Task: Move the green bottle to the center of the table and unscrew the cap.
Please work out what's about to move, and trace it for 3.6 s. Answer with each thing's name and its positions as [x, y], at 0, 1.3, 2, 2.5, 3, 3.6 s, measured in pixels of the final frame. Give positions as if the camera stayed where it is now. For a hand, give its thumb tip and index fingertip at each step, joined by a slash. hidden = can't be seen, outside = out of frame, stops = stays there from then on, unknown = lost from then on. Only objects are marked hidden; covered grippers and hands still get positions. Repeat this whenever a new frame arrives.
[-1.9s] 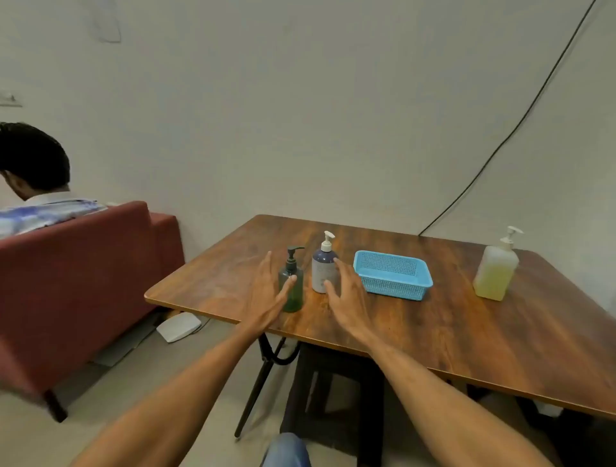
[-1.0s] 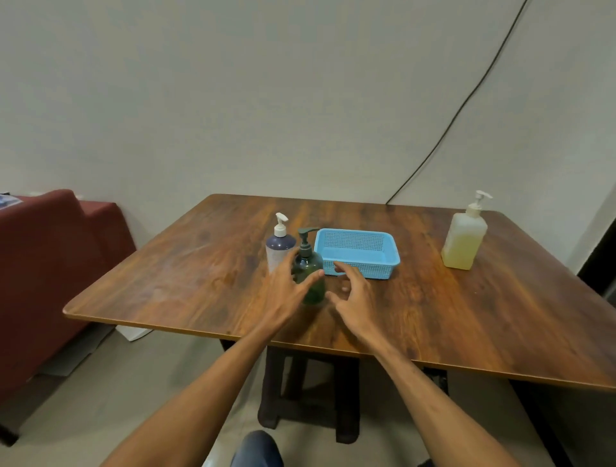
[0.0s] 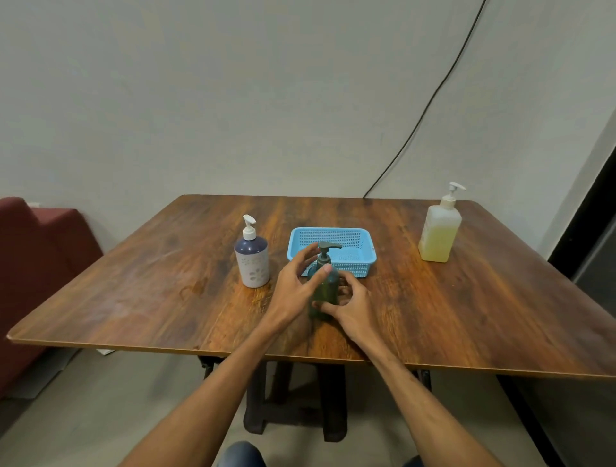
green pump head with yellow tube: [324, 253] [324, 251] [315, 233] [272, 214] [245, 281] [251, 311]
left hand: [329, 266]/[318, 243] [323, 266]/[323, 249] [327, 238]/[313, 226] [288, 222]/[270, 210] [259, 281]/[251, 268] [261, 314]/[256, 306]

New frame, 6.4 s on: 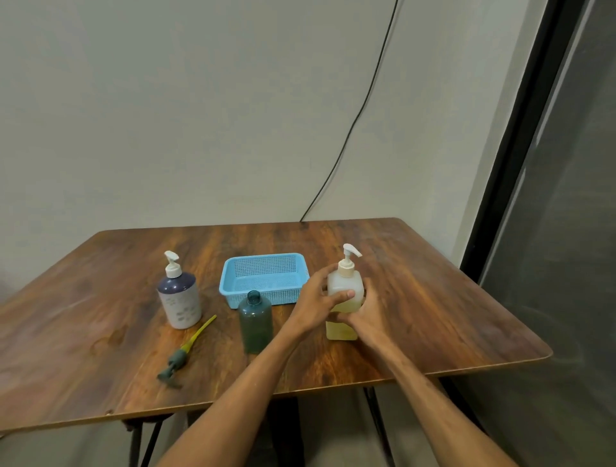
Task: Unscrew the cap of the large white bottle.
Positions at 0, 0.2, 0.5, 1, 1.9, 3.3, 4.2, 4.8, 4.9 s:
large white bottle of yellow liquid: [345, 302] [345, 303] [346, 305] [346, 306] [345, 304] [349, 304] [379, 305] stops
white pump head with tube: [347, 261] [348, 262] [349, 259] [349, 258] [348, 258] [316, 189] [338, 304] [340, 324] [340, 323]
left hand: [355, 289]/[342, 264] [355, 291]/[343, 265] [351, 265]/[352, 253] [366, 271]/[347, 260] [351, 269]/[348, 257] [324, 195]/[307, 183] [343, 311]/[347, 298] [332, 328]/[351, 322] [331, 329]/[351, 323]
right hand: [323, 310]/[351, 271] [325, 311]/[352, 273] [328, 310]/[350, 273] [327, 313]/[348, 279] [327, 314]/[347, 279] [334, 313]/[359, 277] [362, 315]/[393, 284] stops

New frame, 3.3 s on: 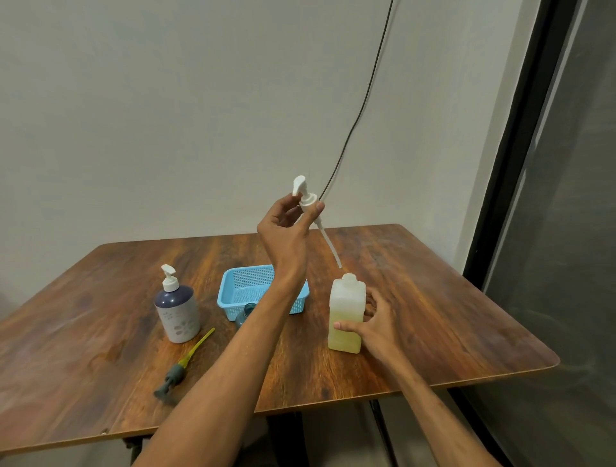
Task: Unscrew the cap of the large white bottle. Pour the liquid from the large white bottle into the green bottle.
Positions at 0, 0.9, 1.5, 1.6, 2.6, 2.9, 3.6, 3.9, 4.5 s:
green bottle: [245, 314] [245, 314] [245, 314] [245, 314] [245, 314] [245, 314] [230, 325] [216, 325] [205, 332]
large white bottle of yellow liquid: [346, 315] [377, 315] [376, 315] [377, 315] [360, 313] [328, 320] [299, 321] [290, 313] [271, 297]
white pump head with tube: [308, 200] [336, 315] [340, 335] [340, 334] [316, 345] stops
left hand: [318, 206]/[301, 194] [342, 322]/[345, 308] [332, 339]/[351, 333] [330, 340]/[350, 333] [274, 321]/[274, 306] [262, 330]/[227, 305] [255, 324]/[233, 292] [241, 325]/[220, 288] [232, 333]/[213, 291]
right hand: [333, 324]/[358, 287] [361, 325]/[392, 293] [360, 326]/[391, 292] [360, 326]/[391, 292] [342, 322]/[377, 286] [307, 332]/[342, 290] [281, 337]/[309, 293] [275, 335]/[296, 280] [271, 328]/[272, 268]

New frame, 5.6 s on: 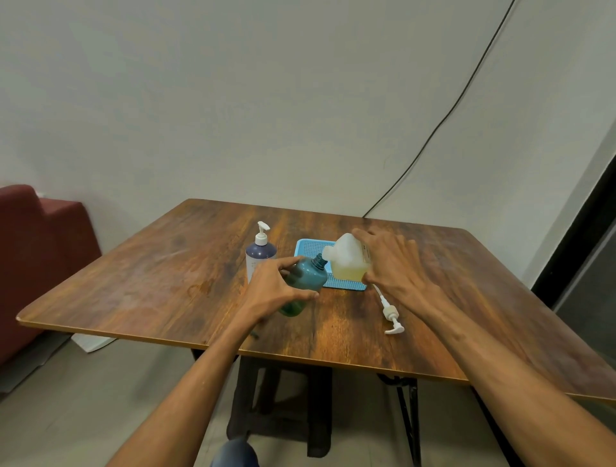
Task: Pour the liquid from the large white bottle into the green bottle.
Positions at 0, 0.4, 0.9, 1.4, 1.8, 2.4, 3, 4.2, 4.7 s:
right hand: [359, 274]/[352, 225] [362, 269]/[352, 224] [363, 267]/[353, 221] [362, 265]/[353, 221] [361, 264]/[353, 221] [361, 263]/[354, 222] [358, 266]/[351, 221] [358, 265]/[353, 221] [359, 261]/[352, 220]

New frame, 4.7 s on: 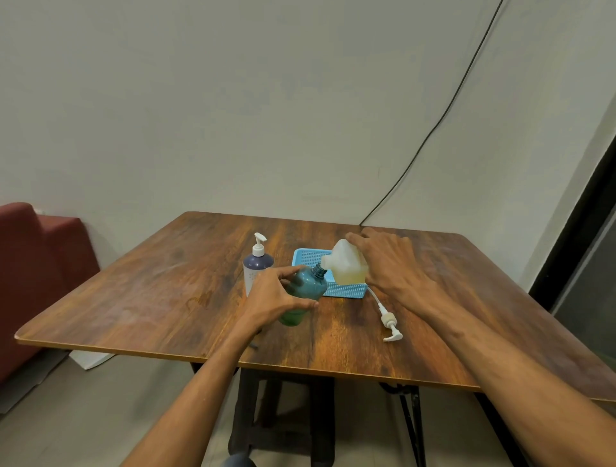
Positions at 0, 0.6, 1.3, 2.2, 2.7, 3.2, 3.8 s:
right hand: [355, 269]/[346, 229] [355, 271]/[345, 229] [356, 271]/[346, 230] [359, 267]/[348, 231] [364, 261]/[349, 229] [364, 261]/[349, 229] [361, 265]/[349, 230]

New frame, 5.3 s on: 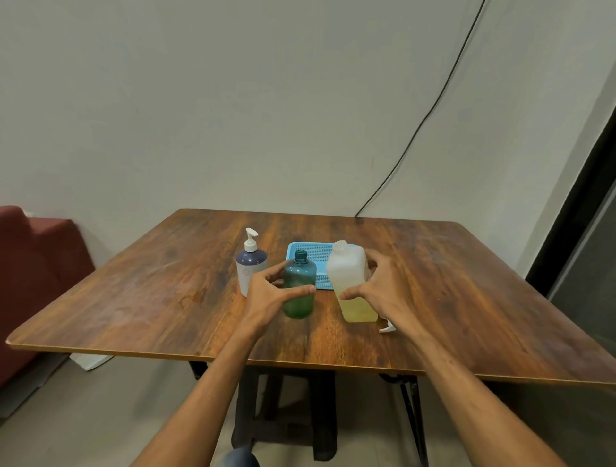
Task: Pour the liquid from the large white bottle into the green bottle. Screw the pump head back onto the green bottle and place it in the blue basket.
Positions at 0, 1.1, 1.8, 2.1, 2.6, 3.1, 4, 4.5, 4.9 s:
green bottle: [299, 285] [297, 305] stops
green pump head with yellow tube: hidden [248, 320] [248, 320] [248, 320] [243, 307] [247, 266] [286, 232] [296, 261] [296, 268]
large white bottle of yellow liquid: [351, 281] [359, 299] stops
left hand: [311, 288]/[293, 262] [314, 312]/[292, 281] [263, 312]/[250, 290] [265, 326]/[244, 307] [252, 315]/[243, 297] [259, 270]/[256, 267] [296, 234]/[289, 231] [306, 270]/[294, 262] [303, 280]/[295, 269]
right hand: [337, 299]/[356, 255] [343, 310]/[374, 273] [298, 320]/[317, 298] [282, 321]/[314, 293] [281, 317]/[305, 292] stops

